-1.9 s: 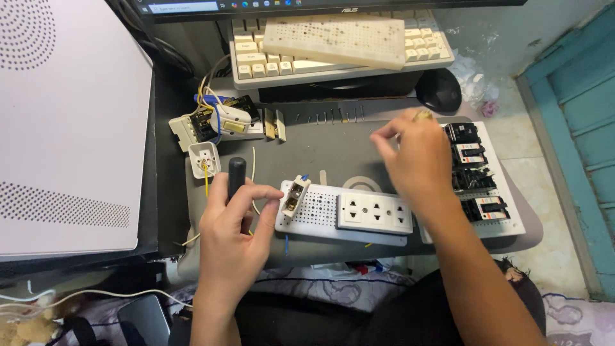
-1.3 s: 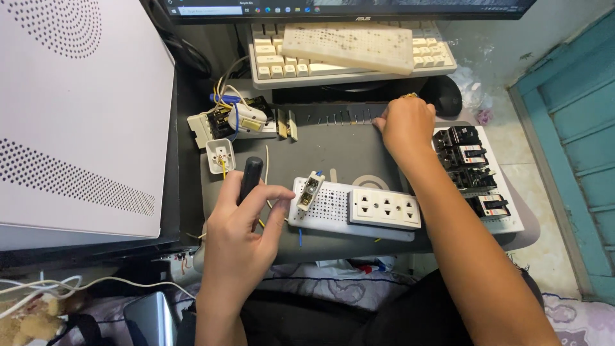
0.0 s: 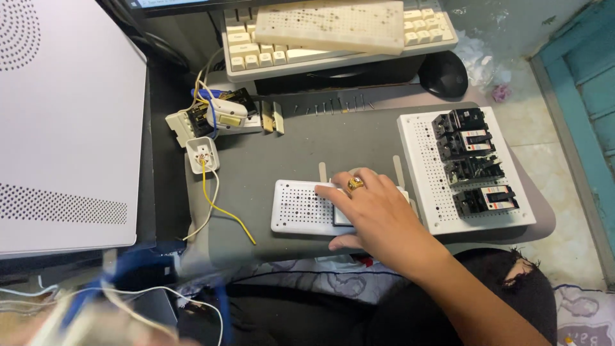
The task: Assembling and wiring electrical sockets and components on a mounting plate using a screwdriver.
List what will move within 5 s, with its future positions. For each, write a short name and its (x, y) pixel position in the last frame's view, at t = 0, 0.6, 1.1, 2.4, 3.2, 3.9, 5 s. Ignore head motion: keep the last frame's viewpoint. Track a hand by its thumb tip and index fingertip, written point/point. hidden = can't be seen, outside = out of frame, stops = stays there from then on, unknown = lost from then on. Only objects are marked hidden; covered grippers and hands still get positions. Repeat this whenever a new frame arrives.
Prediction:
black-handled screwdriver: hidden (212, 187) (194, 165) (297, 205) (322, 216) (306, 217) (307, 214)
narrow white perforated mounting plate: (332, 208) (328, 215) (310, 223) (291, 228) (294, 237) (312, 232) (303, 232)
white three-outlet socket cover: (370, 207) (367, 211) (346, 214) (332, 218) (344, 217) (338, 223) (335, 222)
right hand: (332, 249)/(319, 189) (347, 240)/(344, 198) (334, 249)/(321, 196) (320, 247)/(310, 209) (319, 231)/(316, 213) (334, 207)/(319, 215) (333, 204)/(318, 211)

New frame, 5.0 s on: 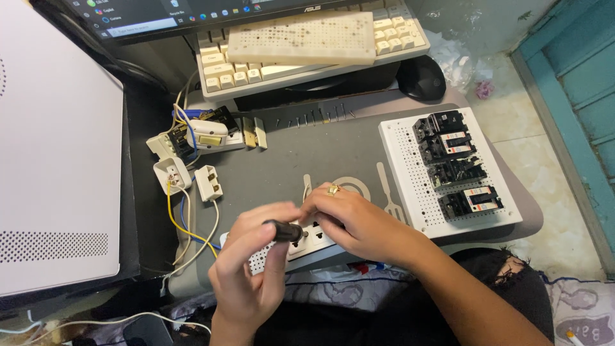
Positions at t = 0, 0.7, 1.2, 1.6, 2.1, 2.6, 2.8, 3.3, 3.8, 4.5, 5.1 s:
black-handled screwdriver: (285, 232) (282, 233) (285, 229) (280, 236) (292, 225) (332, 209) (323, 212) (328, 209) (324, 218) (318, 221) (217, 234)
white three-outlet socket cover: (318, 235) (318, 235) (318, 234) (318, 230) (321, 228) (328, 228) (323, 228) (323, 228) (323, 230) (324, 229) (323, 209)
left hand: (283, 244)/(268, 231) (296, 239)/(267, 233) (283, 242)/(265, 228) (297, 241)/(265, 234) (309, 239)/(266, 226) (325, 223)/(326, 204) (336, 223)/(314, 209) (322, 224)/(316, 209) (326, 229)/(309, 217) (325, 229)/(302, 222) (218, 234)/(198, 217)
right hand: (318, 216)/(303, 223) (318, 216)/(304, 222) (319, 216)/(304, 223) (319, 235)/(308, 215) (331, 252)/(316, 216) (326, 249)/(318, 221) (333, 245)/(319, 219) (330, 249)/(317, 220) (333, 245)/(316, 217) (331, 248)/(314, 215) (334, 225)/(316, 190)

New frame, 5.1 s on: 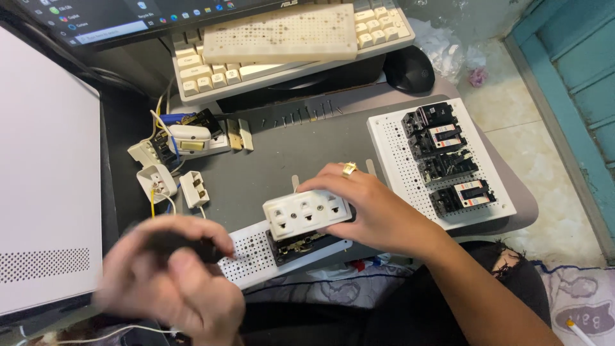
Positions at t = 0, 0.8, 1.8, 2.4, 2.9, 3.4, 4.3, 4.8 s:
black-handled screwdriver: (188, 249) (243, 189) (243, 189) (220, 193) (210, 194) (225, 197) (223, 195) (220, 194)
white three-outlet socket cover: (307, 211) (300, 197) (297, 195) (279, 199) (272, 198) (279, 203) (280, 201) (267, 207)
small socket cover screw: hidden (314, 196) (308, 194) (350, 112) (352, 106) (345, 111) stops
left hand: (192, 247)/(164, 233) (287, 221)/(270, 182) (290, 221)/(268, 185) (271, 224)/(248, 188) (263, 224)/(238, 188) (272, 223)/(252, 187) stops
right hand: (320, 227)/(300, 193) (323, 187)/(312, 169) (310, 193)/(310, 195) (357, 110)/(353, 107) (354, 102)/(351, 99) (267, 198)/(259, 167) (274, 222)/(269, 195) (259, 208)/(266, 205)

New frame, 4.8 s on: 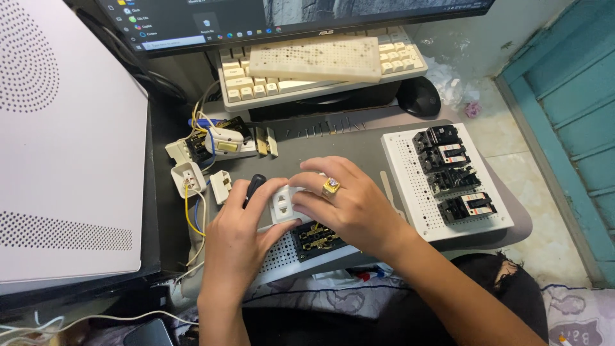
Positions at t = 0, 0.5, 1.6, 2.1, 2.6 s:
black-handled screwdriver: (255, 188) (247, 188) (207, 189) (216, 182) (190, 202)
white three-outlet socket cover: (298, 202) (296, 196) (254, 188) (245, 183) (248, 180)
small socket cover screw: (294, 201) (375, 123) stops
left hand: (296, 220)/(280, 183) (288, 219)/(272, 184) (267, 199)/(226, 203) (257, 198)/(237, 201) (200, 208)/(192, 176)
right hand: (296, 199)/(302, 197) (379, 119)/(380, 117) (330, 259)/(320, 208) (330, 263)/(318, 217) (329, 264)/(317, 216)

